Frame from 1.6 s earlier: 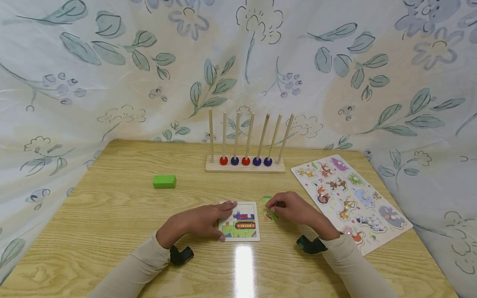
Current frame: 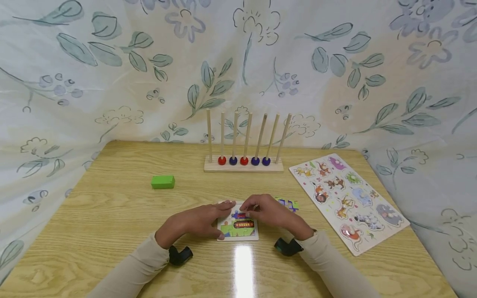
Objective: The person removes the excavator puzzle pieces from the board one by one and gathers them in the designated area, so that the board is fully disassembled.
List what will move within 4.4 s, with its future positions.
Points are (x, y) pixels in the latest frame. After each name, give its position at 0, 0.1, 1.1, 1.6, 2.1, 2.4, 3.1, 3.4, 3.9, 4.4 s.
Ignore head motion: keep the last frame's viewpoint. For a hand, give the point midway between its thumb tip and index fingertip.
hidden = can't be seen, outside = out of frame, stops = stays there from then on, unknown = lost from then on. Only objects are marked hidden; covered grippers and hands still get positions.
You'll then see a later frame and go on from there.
purple, red and green center jigsaw piece: (238, 220) (238, 220) (238, 221) (238, 220) (238, 222) (240, 222) (240, 222) (245, 218) (254, 214) (265, 213)
right hand: (245, 213) (244, 214) (242, 215) (240, 214) (240, 216) (241, 219) (242, 217) (245, 213) (255, 209) (265, 206)

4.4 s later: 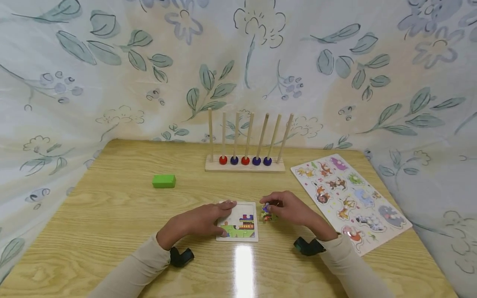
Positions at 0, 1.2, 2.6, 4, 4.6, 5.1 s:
purple, red and green center jigsaw piece: (266, 213) (283, 215) (283, 217) hidden hidden hidden
right hand: (266, 206) (284, 208) (278, 207) (253, 213) (250, 214) (248, 214)

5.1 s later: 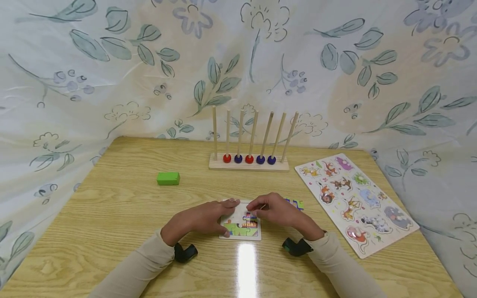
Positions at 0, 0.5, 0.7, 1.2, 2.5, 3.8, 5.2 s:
purple and red striped edge jigsaw piece: (250, 218) (250, 219) (249, 218) (249, 218) (247, 222) (249, 221) (288, 209)
right hand: (251, 213) (249, 214) (249, 215) (249, 217) (248, 223) (253, 217) (290, 206)

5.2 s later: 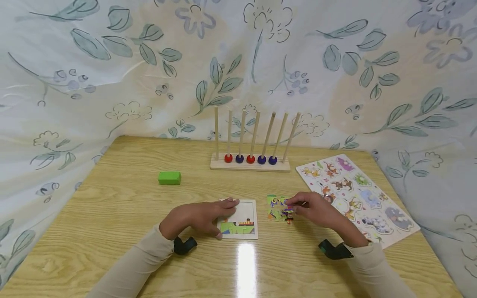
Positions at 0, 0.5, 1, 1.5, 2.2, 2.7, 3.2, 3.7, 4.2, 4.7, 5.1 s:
purple and red striped edge jigsaw piece: (290, 210) (298, 213) stops
right hand: (292, 207) (301, 210) (300, 212) (302, 209) (279, 210) (260, 219) (244, 225) (236, 225) (233, 226) stops

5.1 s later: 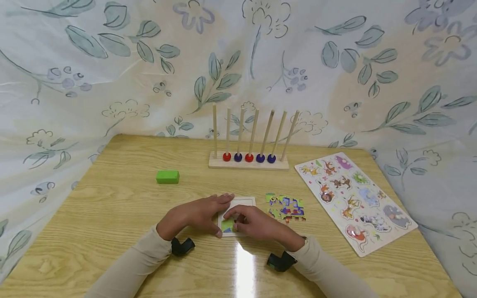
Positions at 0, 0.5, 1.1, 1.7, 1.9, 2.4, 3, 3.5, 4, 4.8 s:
green and blue corner jigsaw piece: (227, 226) (227, 226) (227, 227) (229, 229) (231, 231) (231, 231) (237, 225) (252, 220) (263, 220) (274, 230)
right hand: (230, 223) (230, 227) (231, 221) (230, 229) (232, 231) (233, 229) (240, 225) (256, 215) (265, 214) (276, 225)

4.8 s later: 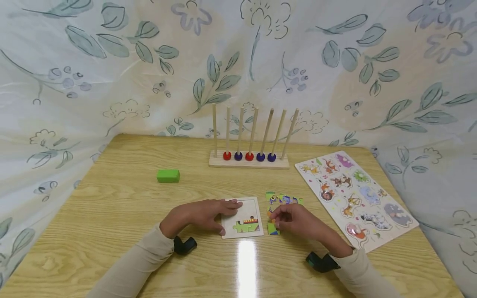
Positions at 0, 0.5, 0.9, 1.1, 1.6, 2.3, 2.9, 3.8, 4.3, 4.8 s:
light green edge jigsaw piece: (241, 228) (241, 228) (241, 228) (241, 228) (241, 228) (237, 228) (237, 226) (261, 215) (275, 214) (281, 223)
right hand: (276, 224) (276, 223) (274, 221) (269, 219) (253, 220) (244, 225) (242, 223) (265, 209) (280, 211) (286, 218)

